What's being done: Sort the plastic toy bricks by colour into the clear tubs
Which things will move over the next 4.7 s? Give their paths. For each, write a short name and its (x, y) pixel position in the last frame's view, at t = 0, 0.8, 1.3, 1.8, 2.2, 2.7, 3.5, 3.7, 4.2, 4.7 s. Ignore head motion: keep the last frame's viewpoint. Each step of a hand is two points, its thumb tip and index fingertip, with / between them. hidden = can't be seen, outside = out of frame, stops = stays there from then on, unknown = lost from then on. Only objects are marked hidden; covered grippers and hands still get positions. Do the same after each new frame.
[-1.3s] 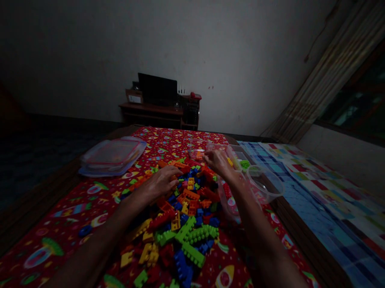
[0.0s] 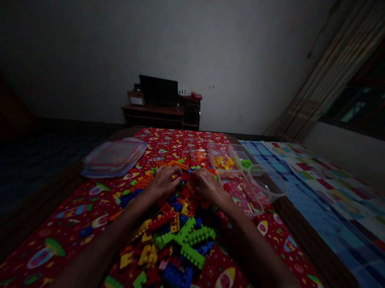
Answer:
long red brick: (194, 184) (233, 179) (229, 187) hidden hidden hidden hidden hidden hidden hidden
orange brick: hidden hidden (155, 173) (186, 175) (200, 160) hidden hidden hidden hidden hidden
orange brick: hidden hidden hidden hidden hidden hidden (181, 169) (198, 152) (196, 153) (198, 156)
left hand: (179, 178)/(181, 177) (151, 180)/(155, 174) (158, 164)/(156, 161) (187, 172)/(184, 168) (163, 169)/(161, 164) (145, 185)/(148, 179) (173, 167)/(173, 168) (164, 163)/(164, 158) (165, 169)/(165, 165) (167, 168)/(162, 176)
right hand: (192, 182)/(189, 176) (233, 164)/(237, 174) (235, 158)/(236, 163) (189, 184)/(197, 189) (199, 165)/(208, 175) (199, 153)/(202, 162) (186, 176)/(189, 180) (201, 156)/(204, 160) (196, 152)/(197, 155) (180, 170)/(176, 171)

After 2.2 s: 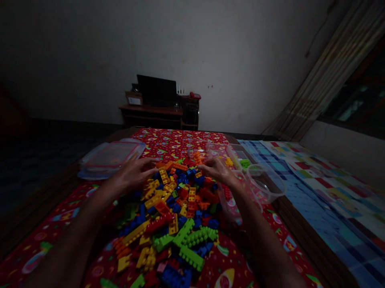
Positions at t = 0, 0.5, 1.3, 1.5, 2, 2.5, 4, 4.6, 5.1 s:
orange brick: hidden hidden (179, 170) (197, 152) (195, 153) (197, 156) hidden hidden hidden
left hand: (162, 169)/(160, 165) (143, 186)/(147, 180) (171, 167)/(171, 168) (162, 164)/(162, 159) (164, 169)/(164, 166) (165, 169)/(161, 177) (169, 174)/(173, 175) (169, 174)/(172, 174) (162, 180)/(165, 178)
right hand: (197, 166)/(207, 175) (197, 153)/(200, 162) (185, 176)/(188, 181) (199, 156)/(202, 161) (195, 152)/(196, 155) (179, 170)/(175, 171) unknown

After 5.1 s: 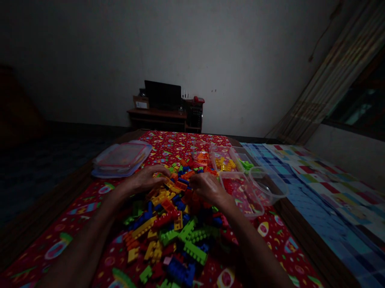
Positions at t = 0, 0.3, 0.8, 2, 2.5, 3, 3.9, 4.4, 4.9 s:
yellow brick: (168, 182) (169, 182) (187, 173) hidden hidden hidden hidden hidden hidden
yellow brick: hidden hidden hidden (179, 175) (201, 169) (224, 165) hidden hidden hidden
long yellow brick: hidden hidden hidden hidden hidden hidden (169, 177) (181, 172) (226, 164)
left hand: (168, 180)/(170, 178) (167, 183)/(170, 180) (183, 177)/(184, 170) (179, 179)/(180, 174) (175, 182)/(177, 174) (159, 186)/(164, 183) (174, 180)/(176, 173) (184, 172)/(182, 168) unknown
right hand: (194, 186)/(189, 188) (196, 185)/(192, 185) (195, 179)/(194, 177) (216, 164)/(212, 161) (204, 172)/(201, 171) unknown

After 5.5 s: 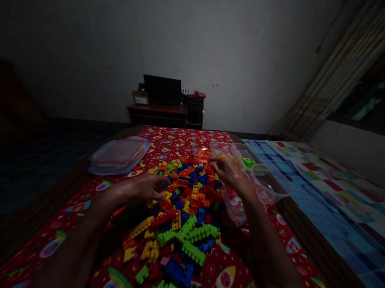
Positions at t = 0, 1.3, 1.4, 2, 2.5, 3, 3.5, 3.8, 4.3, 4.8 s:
yellow brick: hidden (166, 182) (169, 180) (189, 171) (230, 159) hidden hidden hidden hidden hidden
yellow brick: hidden hidden hidden hidden hidden hidden hidden (168, 168) (198, 173) (229, 159)
left hand: (163, 196)/(169, 187) (167, 186)/(170, 183) unknown
right hand: (211, 164)/(208, 163) (232, 157)/(230, 152) (232, 155)/(230, 149) (196, 175)/(193, 173) (227, 159)/(225, 152) (192, 196)/(189, 192) (193, 186)/(188, 181) (184, 185)/(180, 175) (192, 176)/(191, 170) (229, 156)/(231, 154)

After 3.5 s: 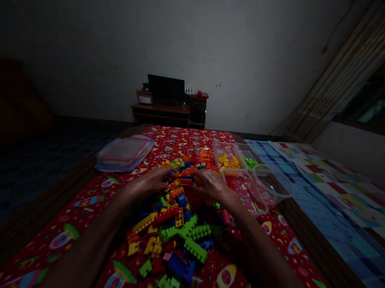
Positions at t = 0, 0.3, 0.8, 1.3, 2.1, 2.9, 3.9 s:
yellow brick: hidden (172, 166) (200, 172) (231, 159) hidden hidden hidden
left hand: (168, 185)/(177, 176) (173, 174)/(178, 161) (183, 167)/(183, 161) (174, 162)/(174, 161) (156, 175)/(159, 174) (182, 171)/(181, 174) (188, 166)/(189, 165)
right hand: (195, 185)/(191, 180) (187, 183)/(183, 173) (194, 175)/(194, 169) (232, 156)/(233, 154) (225, 155)/(222, 151) (203, 171)/(199, 165) (228, 156)/(226, 150)

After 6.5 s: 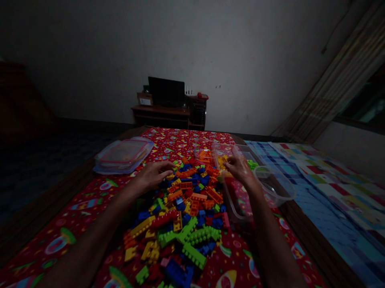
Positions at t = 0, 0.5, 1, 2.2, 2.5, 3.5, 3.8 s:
left hand: (175, 172)/(176, 170) (183, 183)/(187, 180) (185, 189)/(186, 186) (185, 169)/(185, 169) unknown
right hand: (224, 163)/(225, 168) (210, 182)/(214, 184) (215, 181)/(212, 184) (199, 176)/(197, 172) (186, 175)/(192, 180) (195, 173)/(190, 174) (196, 175)/(194, 172)

